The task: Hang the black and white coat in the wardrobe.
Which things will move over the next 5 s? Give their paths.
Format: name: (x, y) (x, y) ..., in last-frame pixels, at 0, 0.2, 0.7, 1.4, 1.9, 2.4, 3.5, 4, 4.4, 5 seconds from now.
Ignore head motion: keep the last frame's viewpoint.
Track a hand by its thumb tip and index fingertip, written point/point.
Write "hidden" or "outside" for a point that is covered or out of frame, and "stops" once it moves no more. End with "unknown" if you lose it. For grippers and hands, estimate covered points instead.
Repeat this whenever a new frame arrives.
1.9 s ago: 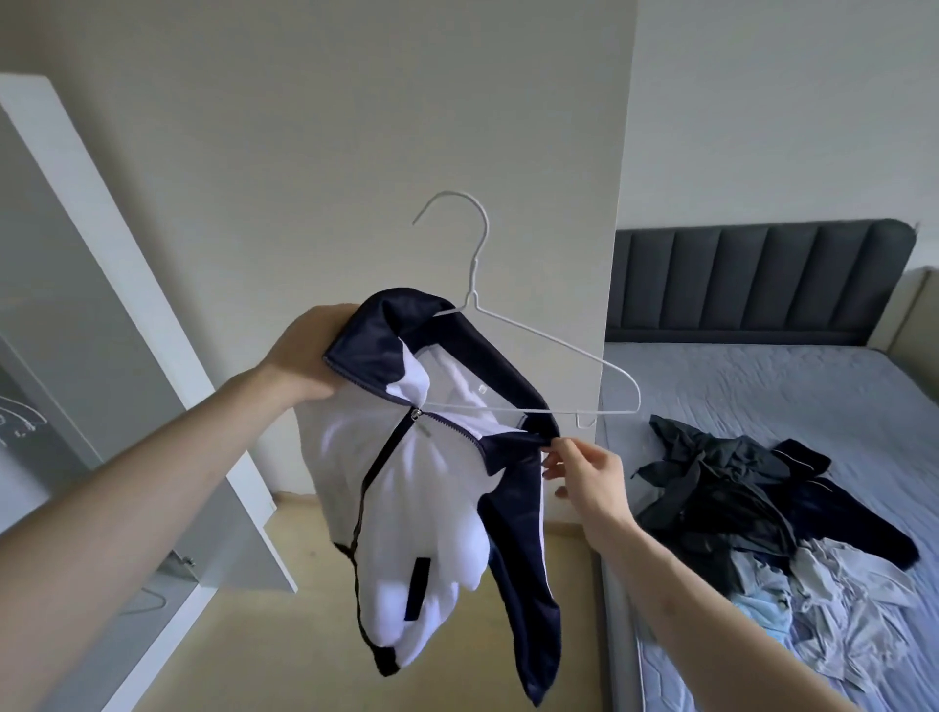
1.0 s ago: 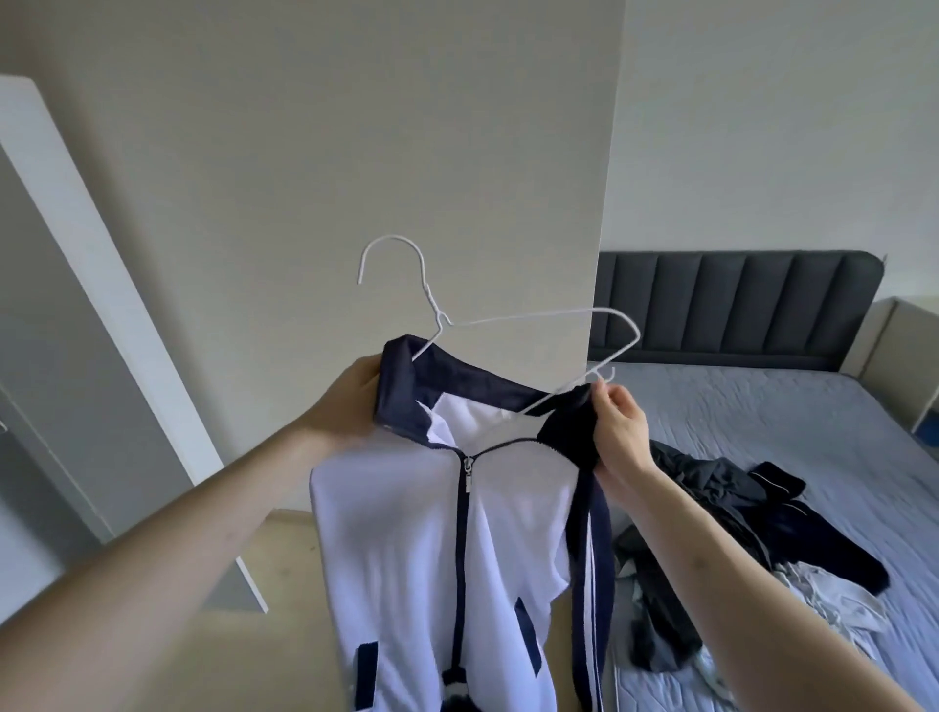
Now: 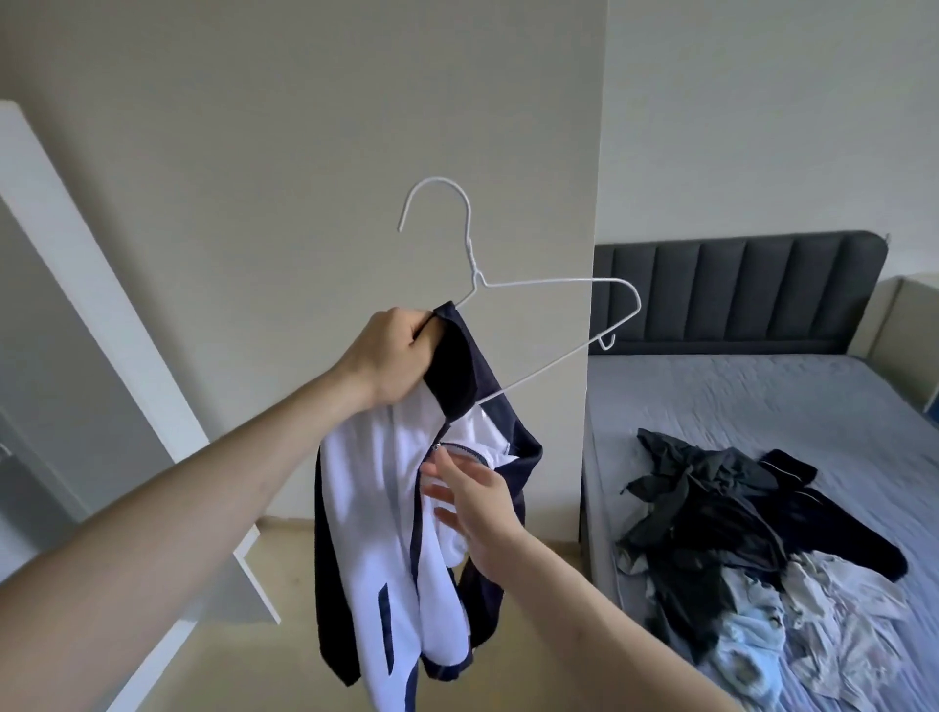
black and white zip jacket: (418, 514) (396, 522) (395, 519) (386, 479) (361, 506) (360, 516) (397, 473) (413, 511) (416, 511) (435, 528)
white wire hanger: (484, 297) (464, 293) (439, 283) (380, 252) (348, 244) (372, 253) (335, 318) (373, 359) (375, 340) (437, 348)
left hand: (435, 320)/(409, 351) (419, 318)/(392, 350) (393, 304)/(371, 341) (347, 299)/(341, 331) (323, 287)/(315, 325) (336, 285)/(314, 328) (291, 340)/(256, 371) (321, 362)/(281, 394) (320, 355)/(286, 388) (393, 362)/(382, 364)
right hand: (433, 449)/(422, 467) (430, 441)/(425, 455) (395, 470)/(401, 492) (389, 477)/(400, 492) (386, 540)/(400, 556) (412, 498)/(414, 512) (552, 377)/(556, 375) (508, 320)/(509, 321) (485, 370)/(468, 323) (468, 357)/(453, 376)

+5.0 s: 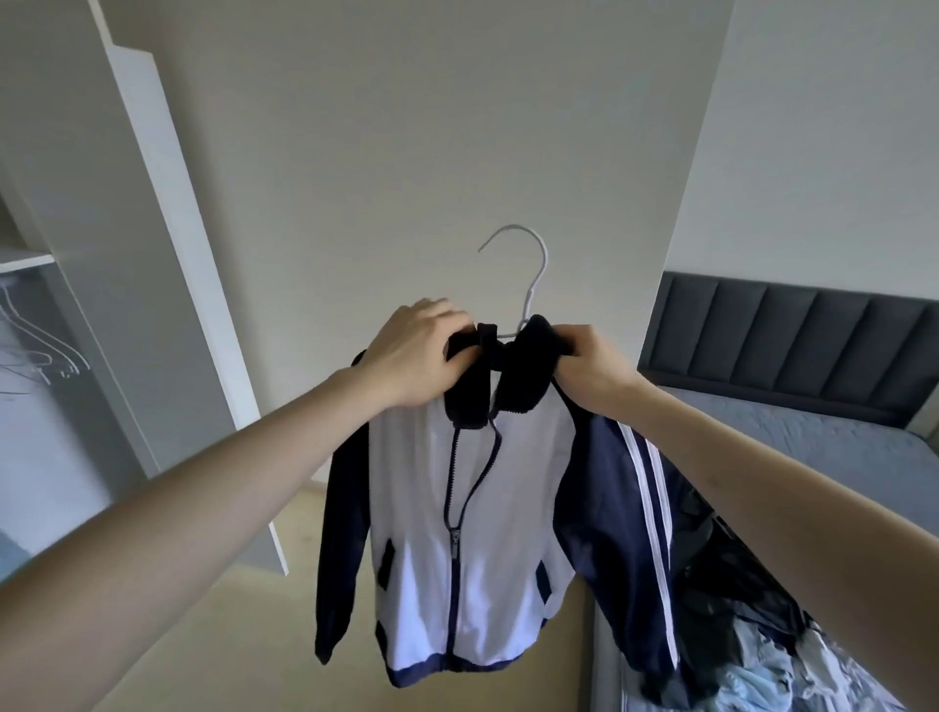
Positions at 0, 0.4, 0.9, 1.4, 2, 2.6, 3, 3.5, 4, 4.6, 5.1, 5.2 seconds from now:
black and white zip jacket: (491, 506) (521, 501) (517, 481) (520, 505) (507, 518) (505, 517) (507, 537) (496, 541) (515, 529) (544, 507) (457, 504) (426, 504)
white wire hanger: (521, 339) (539, 345) (544, 342) (540, 357) (516, 388) (513, 388) (513, 404) (494, 418) (506, 410) (530, 407) (422, 408) (393, 412)
left hand: (476, 345)/(465, 345) (440, 502)/(430, 483) (478, 496)/(478, 498) (486, 516)/(492, 525) (441, 490)/(457, 497) (421, 501)/(427, 509) (427, 505)/(433, 511) (434, 500)/(446, 505) (462, 495)/(474, 493) (455, 494)/(462, 493) (363, 470)/(367, 473) (331, 470)/(329, 472)
right hand: (549, 353)/(534, 368) (555, 351)/(549, 374) (567, 360)/(542, 365) (567, 375)/(559, 389) (553, 417)/(541, 424) (549, 413)/(542, 423) (545, 428)/(541, 437) (527, 447)/(517, 451) (541, 437)/(528, 442) (564, 424)/(546, 431) (459, 425)/(444, 433) (430, 427)/(418, 436)

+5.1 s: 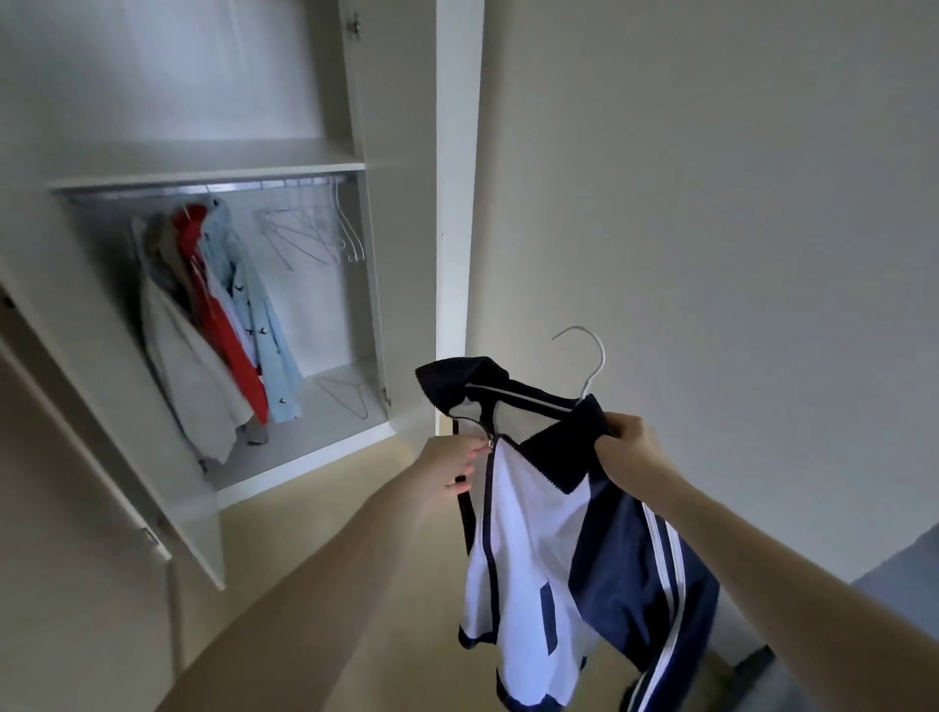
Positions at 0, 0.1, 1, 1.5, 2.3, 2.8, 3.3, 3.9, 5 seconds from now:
black and white zip jacket: (565, 536) (542, 523) (388, 402) (343, 376) (314, 353) (358, 342) (314, 341) (279, 324) (270, 334)
white wire hanger: (574, 411) (539, 401) (344, 277) (291, 254) (268, 232) (286, 236) hidden hidden hidden
left hand: (487, 444)/(489, 448) (460, 427)/(458, 429) (289, 286)/(287, 265) (287, 263)/(286, 275) (262, 237)/(259, 241) (292, 247)/(289, 249) (266, 236)/(272, 240) (239, 227)/(243, 226) (207, 216)/(219, 207)
right hand: (608, 451)/(586, 451) (573, 436)/(555, 439) (352, 279)/(363, 296) (307, 257)/(316, 266) (295, 239)/(303, 244) (305, 235)/(310, 244) (302, 250)/(302, 256) (267, 231)/(264, 235) (248, 240)/(248, 245)

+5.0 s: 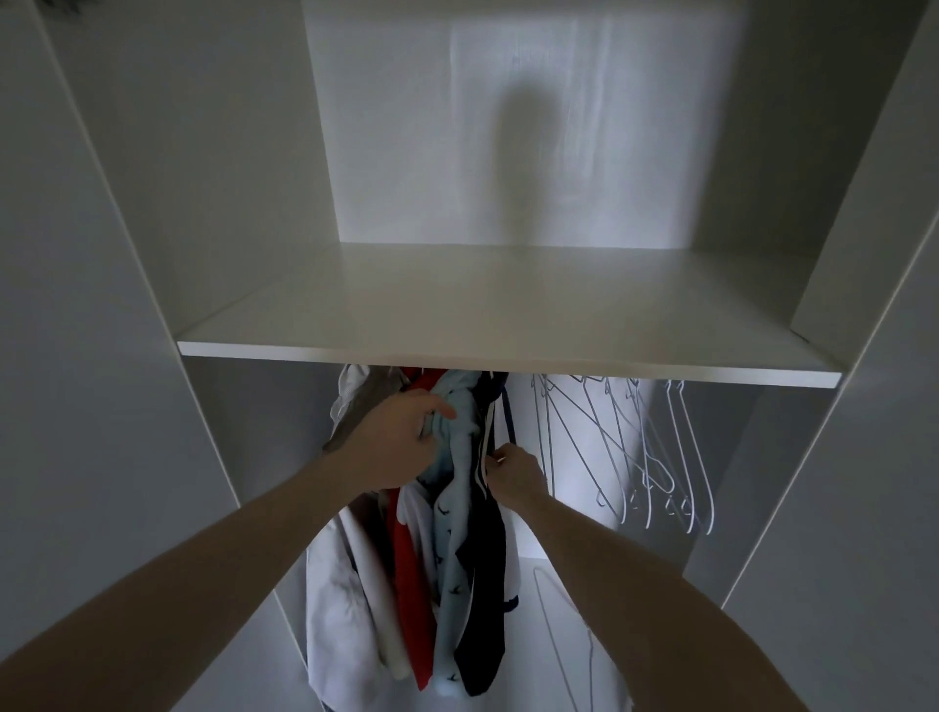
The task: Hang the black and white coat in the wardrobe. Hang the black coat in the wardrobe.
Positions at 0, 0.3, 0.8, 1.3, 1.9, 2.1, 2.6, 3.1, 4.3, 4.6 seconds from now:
black and white zip jacket: (489, 558) (495, 538) (495, 538) (495, 538) (495, 538) (495, 538) hidden hidden hidden hidden
white wire hanger: (544, 433) (544, 433) (538, 430) (545, 496) outside hidden hidden hidden hidden hidden
left hand: (421, 435)/(451, 418) (384, 469)/(412, 462) (374, 490)/(410, 476) (442, 588)/(472, 569) outside outside unknown
right hand: (494, 457)/(493, 459) (542, 457)/(564, 439) (548, 455)/(540, 453) (581, 612)/(567, 610) unknown

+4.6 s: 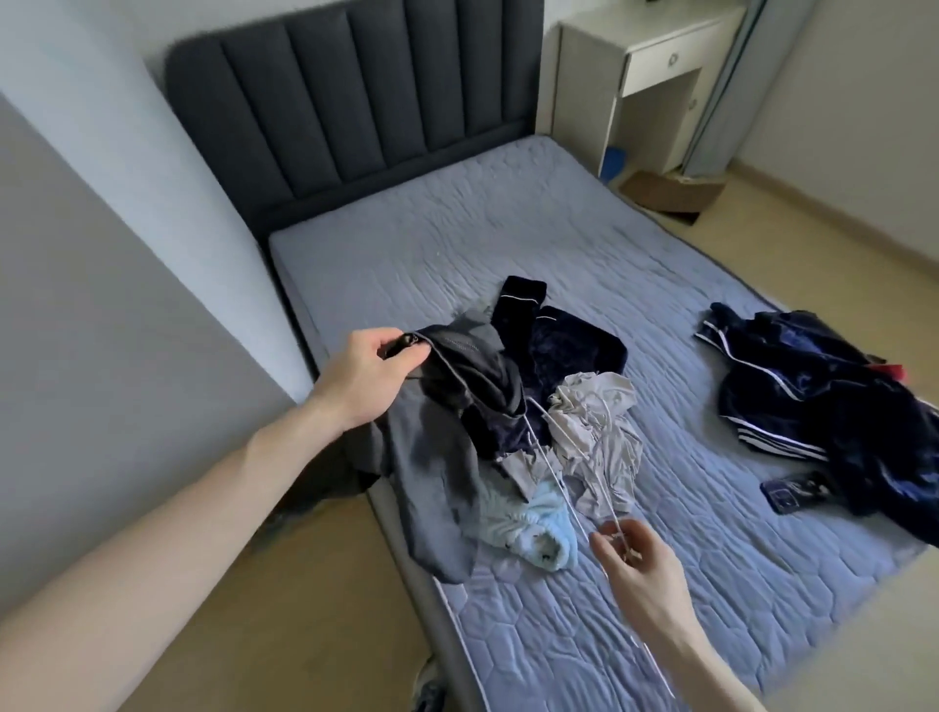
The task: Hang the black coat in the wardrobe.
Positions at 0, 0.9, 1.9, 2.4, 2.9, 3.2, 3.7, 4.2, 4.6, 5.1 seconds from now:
white wire hanger: (580, 499) outside outside outside outside hidden hidden hidden hidden hidden
black hooded coat: (433, 426) outside outside outside outside outside outside outside outside outside
right hand: (593, 542)/(599, 546) outside outside outside outside unknown

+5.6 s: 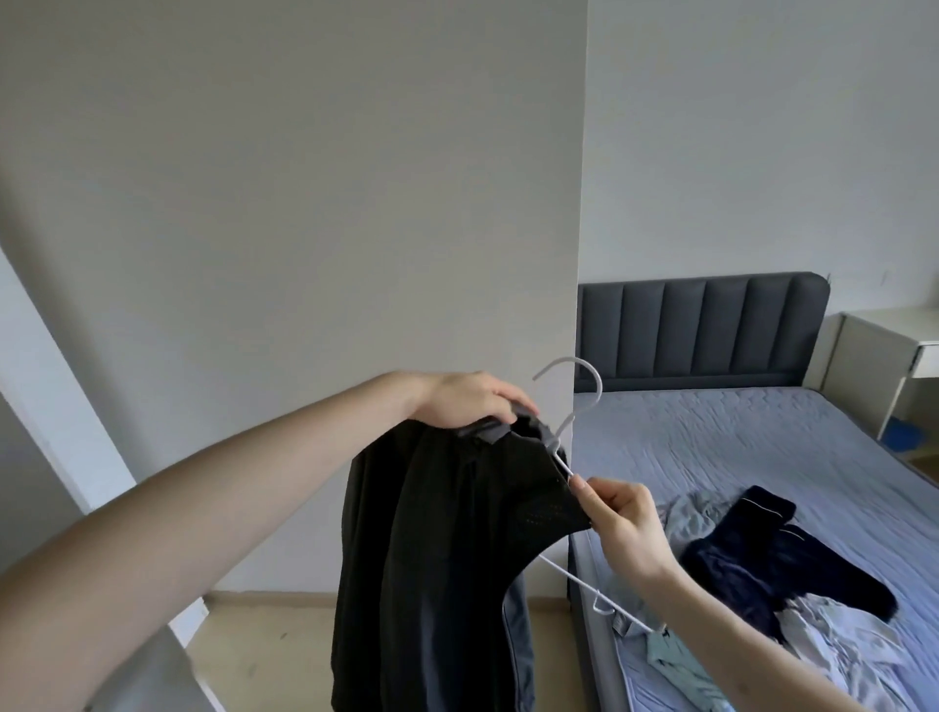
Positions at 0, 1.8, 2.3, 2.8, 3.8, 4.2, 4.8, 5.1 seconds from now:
white wire hanger: (552, 460) (454, 377) (474, 305) (473, 301) (489, 404) (504, 336) (479, 345) (442, 362)
black hooded coat: (440, 551) (411, 496) (431, 493) (434, 505) (493, 465) (443, 465) (366, 493) (355, 506)
left hand: (506, 414)/(530, 419) (376, 355)/(354, 376) (403, 299)/(406, 336) (400, 311)/(407, 347) (419, 380)/(413, 394) (411, 320)/(403, 332) (385, 311)/(377, 312) (344, 320)/(341, 320)
right hand: (570, 477)/(602, 526) (612, 330)/(602, 342) (470, 536)/(464, 527) (486, 475)/(474, 470) (625, 326)/(615, 322) (591, 363)/(576, 346) (489, 560)/(506, 534) (443, 492)/(452, 497)

